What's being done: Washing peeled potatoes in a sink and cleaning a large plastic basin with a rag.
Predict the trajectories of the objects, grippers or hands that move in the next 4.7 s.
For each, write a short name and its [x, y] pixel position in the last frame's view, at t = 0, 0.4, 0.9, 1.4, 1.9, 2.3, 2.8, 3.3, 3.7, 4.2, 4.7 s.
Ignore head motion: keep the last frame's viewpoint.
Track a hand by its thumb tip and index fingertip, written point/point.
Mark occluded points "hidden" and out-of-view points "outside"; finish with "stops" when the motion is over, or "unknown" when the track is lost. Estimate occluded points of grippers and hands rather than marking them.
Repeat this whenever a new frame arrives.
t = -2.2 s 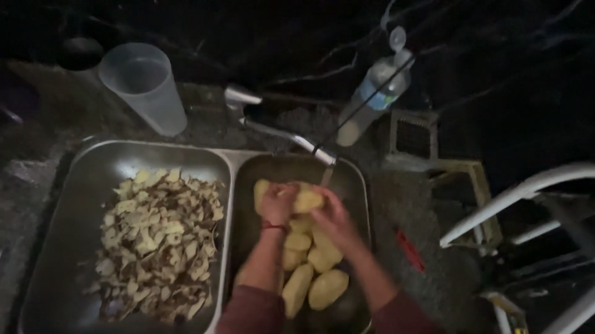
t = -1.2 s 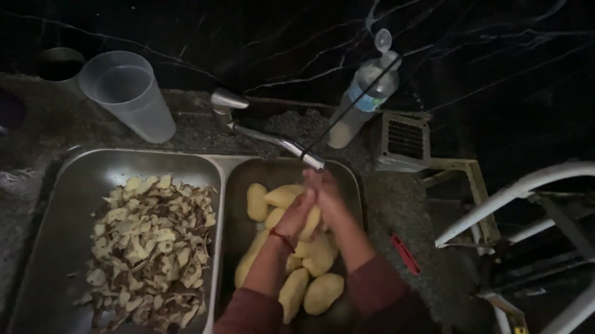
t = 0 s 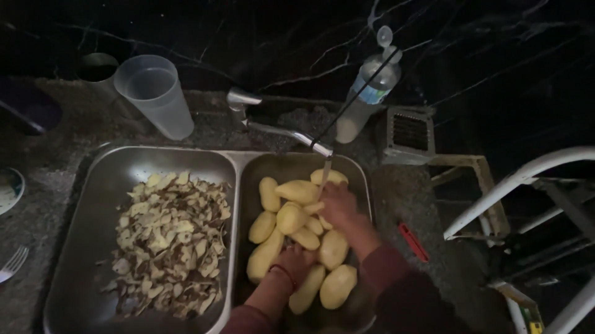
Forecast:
small peeled potato: [294, 250] [298, 238] [303, 220] [309, 202] [309, 193] [281, 194] stops
oval peeled potato: [337, 286] [337, 286] [337, 286] [337, 286] [337, 286] [340, 303] [324, 206] [333, 194] [318, 204] [325, 211] [325, 211]
large long peeled potato: [307, 289] [307, 289] [307, 289] [307, 289] [307, 289] [307, 289] [307, 289] [307, 289] [307, 289] [309, 256] [318, 205]
left hand: [313, 261]/[317, 242] [327, 240]/[324, 225] [324, 185]/[332, 184] [291, 187]/[321, 195] [321, 205]/[312, 187] [274, 201]/[264, 192] [315, 181]/[326, 173] [310, 182]/[323, 182] [306, 182]/[321, 186] [312, 208]/[309, 192] [306, 183]/[321, 182]
right hand: [321, 211]/[317, 197] [326, 209]/[328, 211] [324, 189]/[321, 190] [301, 185]/[307, 181] [337, 244]/[334, 242] [330, 324]/[332, 298] [317, 177]/[316, 176] [343, 176]/[339, 174] [320, 174]/[319, 176] [303, 294]/[297, 286] [317, 181]/[329, 169]

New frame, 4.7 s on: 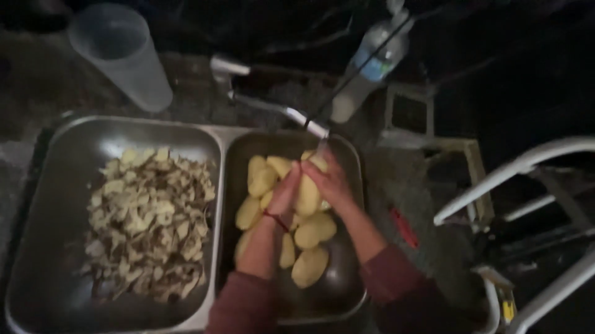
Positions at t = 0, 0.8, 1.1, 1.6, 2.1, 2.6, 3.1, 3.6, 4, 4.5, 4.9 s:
large long peeled potato: [309, 190] [318, 180] [316, 193] [297, 212] [281, 241] [243, 180] [207, 204] [200, 250] [189, 245] [160, 263] [210, 221]
left hand: [295, 166]/[311, 164] [302, 158]/[313, 161] [288, 194]/[291, 191] [290, 267]/[286, 262] [296, 250]/[288, 231] [248, 173]/[244, 159] [205, 197]/[202, 179] [199, 243]/[201, 226] [185, 239]/[187, 221] [151, 257]/[155, 238] [208, 217]/[203, 198]
right hand: [307, 163]/[319, 151] [325, 162]/[325, 156] [321, 167]/[312, 168] [311, 182]/[310, 182] [308, 259]/[313, 213] [243, 248]/[236, 235] [283, 180]/[294, 173] [298, 200]/[298, 194] [258, 197]/[256, 192] [295, 183]/[294, 179] [295, 212]/[297, 210]

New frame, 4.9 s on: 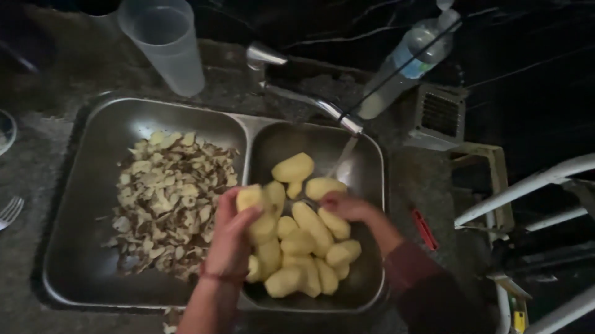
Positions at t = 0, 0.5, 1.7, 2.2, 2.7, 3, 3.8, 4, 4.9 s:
large long peeled potato: [255, 212] [353, 179] [343, 179] [339, 178] [345, 173] [331, 171] hidden hidden hidden
oblong peeled potato: hidden hidden hidden hidden hidden hidden [331, 185] [345, 156] [349, 184]
left hand: [255, 208]/[249, 188] [336, 154]/[346, 155] [331, 156]/[341, 157] [338, 167]/[333, 168] [305, 161]/[299, 168] [281, 242]/[278, 231] [291, 203]/[284, 183] [294, 179]/[295, 174] [326, 150]/[333, 143]
right hand: [323, 210]/[324, 208] [354, 193]/[358, 168] [362, 174]/[349, 163] [352, 160]/[342, 160] [336, 168]/[348, 155] [347, 167]/[346, 156] [331, 201]/[335, 181] [335, 171]/[345, 142] [345, 187]/[340, 164]

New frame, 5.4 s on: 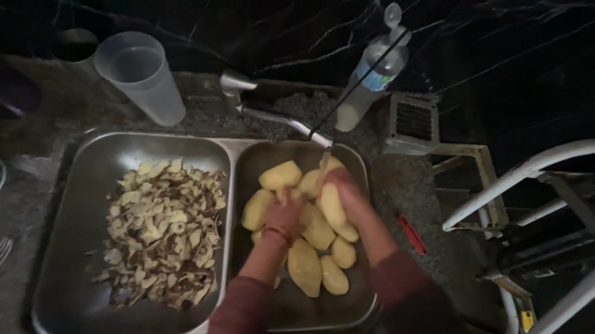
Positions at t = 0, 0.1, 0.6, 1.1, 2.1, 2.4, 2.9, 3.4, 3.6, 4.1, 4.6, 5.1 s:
red vegetable peeler: [412, 235] [412, 235] [412, 235] [412, 235] [334, 203] [337, 201] [319, 184] [386, 186] [421, 133] stops
oblong peeled potato: [333, 205] [334, 226] [329, 273] stops
small round peeled potato: [292, 197] [293, 196] [316, 194] [292, 237] stops
left hand: [300, 222]/[307, 195] [300, 215]/[304, 191] [310, 163]/[317, 168] [271, 258]/[269, 252] [300, 177]/[318, 180] [314, 171]/[329, 170] [299, 170]/[313, 171] [316, 159]/[321, 164] [301, 163]/[310, 169] [256, 181]/[265, 176] [251, 201]/[255, 190] [208, 234]/[212, 244]
right hand: [330, 174]/[325, 177] [334, 193]/[332, 190] [319, 167]/[316, 162] [319, 208]/[316, 206] [322, 177]/[314, 178] [332, 180]/[322, 181] [315, 183]/[311, 170] [381, 190]/[382, 175] [417, 129]/[423, 120] [316, 142]/[315, 159] [319, 207]/[315, 203] [312, 162]/[314, 180]

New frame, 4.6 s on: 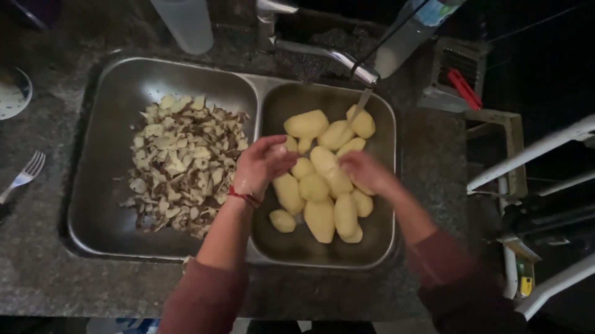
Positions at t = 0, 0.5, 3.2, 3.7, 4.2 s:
left hand: [282, 148]/[285, 139] [237, 176]/[239, 188] unknown
right hand: [342, 165]/[338, 161] [344, 117]/[344, 136] unknown

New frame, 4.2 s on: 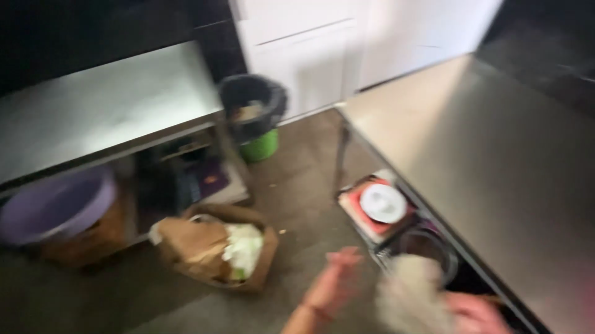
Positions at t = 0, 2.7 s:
large purple plastic basin: [58, 206] [112, 280]
left hand: [327, 256]/[346, 254] [125, 326]/[131, 325]

